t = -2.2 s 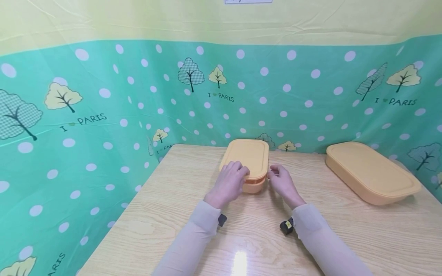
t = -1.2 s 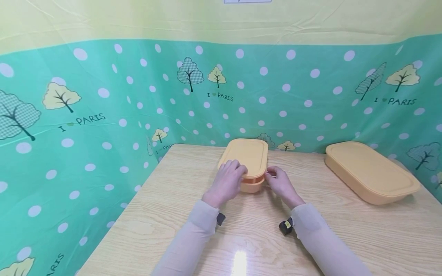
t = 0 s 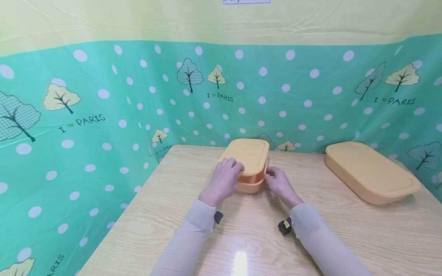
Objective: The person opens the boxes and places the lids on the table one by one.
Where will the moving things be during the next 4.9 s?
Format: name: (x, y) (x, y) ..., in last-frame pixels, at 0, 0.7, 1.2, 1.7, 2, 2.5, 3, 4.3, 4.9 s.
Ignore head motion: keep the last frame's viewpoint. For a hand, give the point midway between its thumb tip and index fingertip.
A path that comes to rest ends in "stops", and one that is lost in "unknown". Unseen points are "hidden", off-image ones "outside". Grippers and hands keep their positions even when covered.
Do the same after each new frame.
small orange plastic lid: (245, 156) (245, 156) (245, 156) (244, 156) (243, 155) (242, 152) (243, 148) (239, 142) (237, 139)
left hand: (237, 175) (235, 174) (235, 176) (231, 178) (231, 178) (229, 176) (228, 171) (223, 166) (221, 164)

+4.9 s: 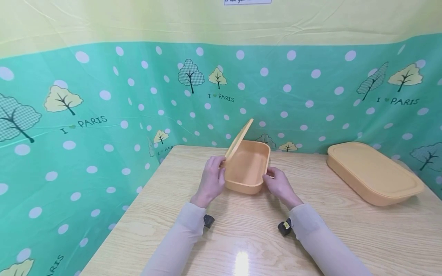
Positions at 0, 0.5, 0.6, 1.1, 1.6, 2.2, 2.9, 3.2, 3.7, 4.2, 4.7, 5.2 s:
small orange plastic lid: (238, 140) (236, 140) (234, 140) (231, 140) (227, 141) (223, 142) (219, 143) (218, 144) (218, 146) (217, 148) stops
left hand: (222, 165) (220, 163) (220, 163) (217, 162) (214, 161) (210, 160) (207, 160) (206, 160) stops

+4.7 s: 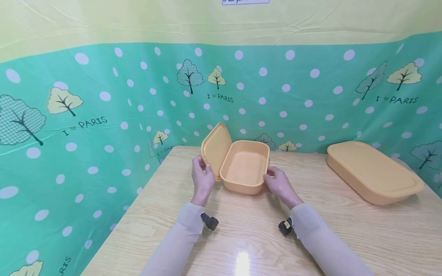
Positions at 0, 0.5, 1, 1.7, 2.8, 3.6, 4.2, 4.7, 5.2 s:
small orange plastic lid: (216, 150) (216, 150) (215, 151) (213, 153) (212, 154) (211, 154) stops
left hand: (205, 163) (205, 163) (204, 164) (200, 163) (197, 162) (194, 162) (195, 163) (194, 161) (192, 160)

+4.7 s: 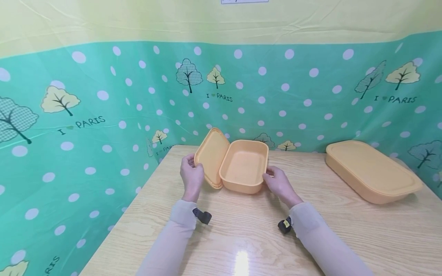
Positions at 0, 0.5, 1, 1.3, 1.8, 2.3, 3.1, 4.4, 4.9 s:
small orange plastic lid: (212, 156) (210, 157) (209, 158) (209, 158) (207, 160) (206, 163) (205, 166) (204, 169) (205, 170)
left hand: (193, 161) (191, 160) (188, 161) (186, 162) (183, 164) (181, 168) (180, 174) (181, 184) (181, 184)

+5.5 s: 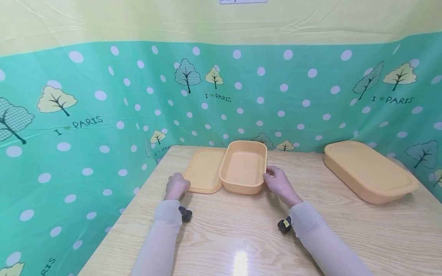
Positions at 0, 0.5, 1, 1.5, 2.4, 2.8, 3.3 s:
left hand: (180, 186) (182, 184) (195, 169) (216, 164) (256, 165) (271, 168) (284, 174)
right hand: (263, 171) (265, 171) (273, 169) (287, 169) (323, 167) (341, 164) (359, 162)

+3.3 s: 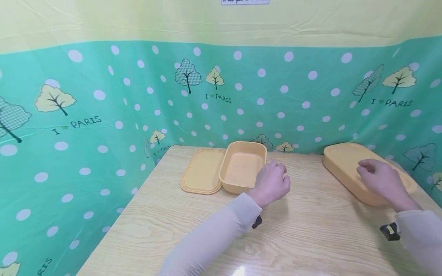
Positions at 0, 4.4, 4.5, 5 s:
large orange lidded box: (368, 173) (356, 174) (354, 174) (350, 175)
left hand: (284, 176) (328, 194) stops
right hand: (359, 165) (400, 178) (400, 178) (393, 179)

